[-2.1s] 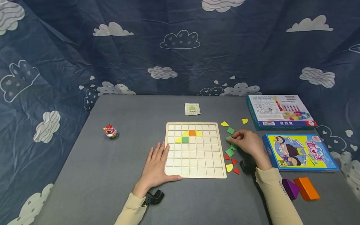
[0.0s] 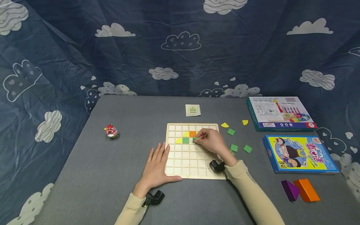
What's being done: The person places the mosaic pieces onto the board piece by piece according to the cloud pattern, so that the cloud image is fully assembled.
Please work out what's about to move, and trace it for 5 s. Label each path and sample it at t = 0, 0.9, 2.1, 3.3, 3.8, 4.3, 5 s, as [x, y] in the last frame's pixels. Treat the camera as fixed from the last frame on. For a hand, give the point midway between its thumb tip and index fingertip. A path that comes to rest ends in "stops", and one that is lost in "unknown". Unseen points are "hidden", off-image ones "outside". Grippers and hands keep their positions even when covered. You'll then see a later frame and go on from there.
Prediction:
green square tile: [234, 148] [234, 148] hidden [234, 147] [234, 146] [233, 146] [211, 142]
right hand: [201, 139] [198, 138] [216, 139] [239, 146] [239, 145] [239, 145] [217, 141]

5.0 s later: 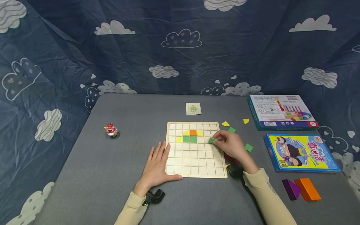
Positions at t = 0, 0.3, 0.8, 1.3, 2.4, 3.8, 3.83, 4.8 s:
green square tile: [212, 141] [204, 139] [201, 139] stops
right hand: [218, 140] [211, 137] [207, 138] [206, 137] [207, 139] [248, 120] [248, 120] [245, 123]

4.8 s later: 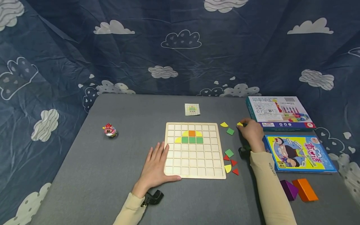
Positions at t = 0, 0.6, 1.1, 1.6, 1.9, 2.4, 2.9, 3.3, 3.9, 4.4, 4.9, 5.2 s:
yellow quarter-circle tile: [240, 124] [237, 126] [237, 126] [238, 127] [238, 129] [226, 131] [211, 137] [208, 139] stops
right hand: [244, 124] [242, 126] [241, 127] [242, 127] [242, 128] [231, 132] [216, 137] [212, 138] [211, 138] [212, 140] [213, 141] [214, 141]

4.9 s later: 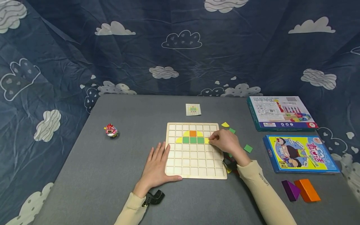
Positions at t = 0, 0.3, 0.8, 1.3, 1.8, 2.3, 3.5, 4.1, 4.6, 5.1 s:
yellow quarter-circle tile: [226, 124] [226, 124] [226, 124] [224, 125] [225, 125] [225, 125] [202, 133] [183, 140] [179, 146] [179, 147]
right hand: [214, 141] [215, 141] [225, 133] [231, 125] [230, 124] [231, 125] [207, 134] [189, 140] [185, 143] [185, 144]

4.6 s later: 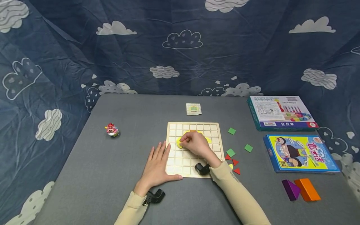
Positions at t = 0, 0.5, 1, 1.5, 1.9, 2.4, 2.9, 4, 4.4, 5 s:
right hand: [186, 143] [185, 144] [185, 145] [185, 145] [188, 146] [212, 141] [234, 146] [236, 151] [235, 150] [231, 147]

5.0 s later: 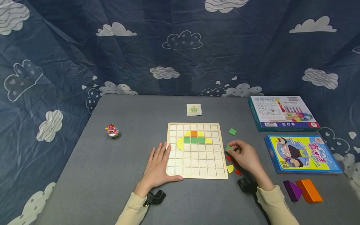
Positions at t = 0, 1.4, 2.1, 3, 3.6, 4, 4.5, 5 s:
green square tile: [229, 148] [187, 147] stops
right hand: [232, 147] [193, 147] [193, 144] [196, 146] [214, 137] [231, 130] [237, 129] [237, 131]

